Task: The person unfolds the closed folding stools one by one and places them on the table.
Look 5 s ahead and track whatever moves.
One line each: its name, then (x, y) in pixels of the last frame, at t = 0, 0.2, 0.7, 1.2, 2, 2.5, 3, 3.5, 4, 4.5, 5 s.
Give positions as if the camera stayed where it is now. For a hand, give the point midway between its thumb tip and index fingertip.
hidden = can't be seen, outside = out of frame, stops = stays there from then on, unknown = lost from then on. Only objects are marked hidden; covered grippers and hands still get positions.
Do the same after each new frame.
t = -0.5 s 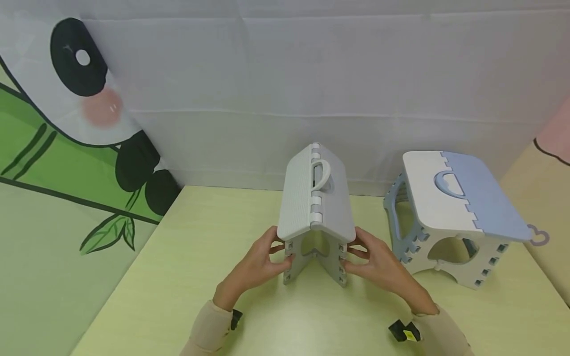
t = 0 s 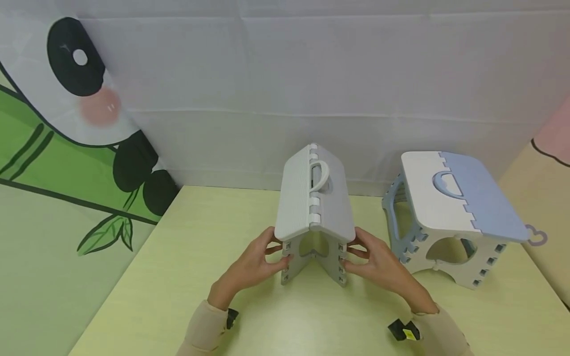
left hand: (283, 245) (281, 245) (280, 245) (278, 244) (277, 243) (276, 243) (272, 242) (267, 235) (263, 230) (265, 230) (273, 236)
right hand: (333, 248) (333, 248) (333, 248) (335, 247) (335, 246) (335, 246) (335, 244) (339, 240) (347, 231) (348, 228) (341, 233)

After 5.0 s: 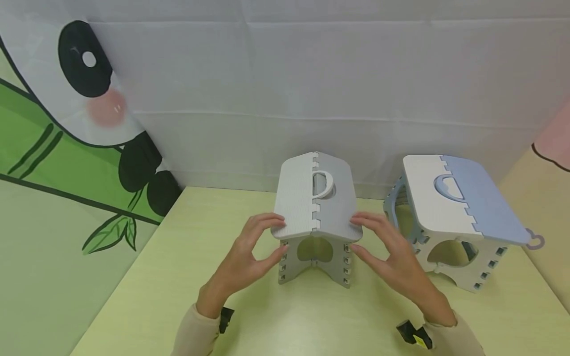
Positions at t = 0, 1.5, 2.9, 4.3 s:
left hand: (277, 237) (281, 234) (277, 231) (278, 223)
right hand: (344, 235) (338, 235) (337, 234) (338, 225)

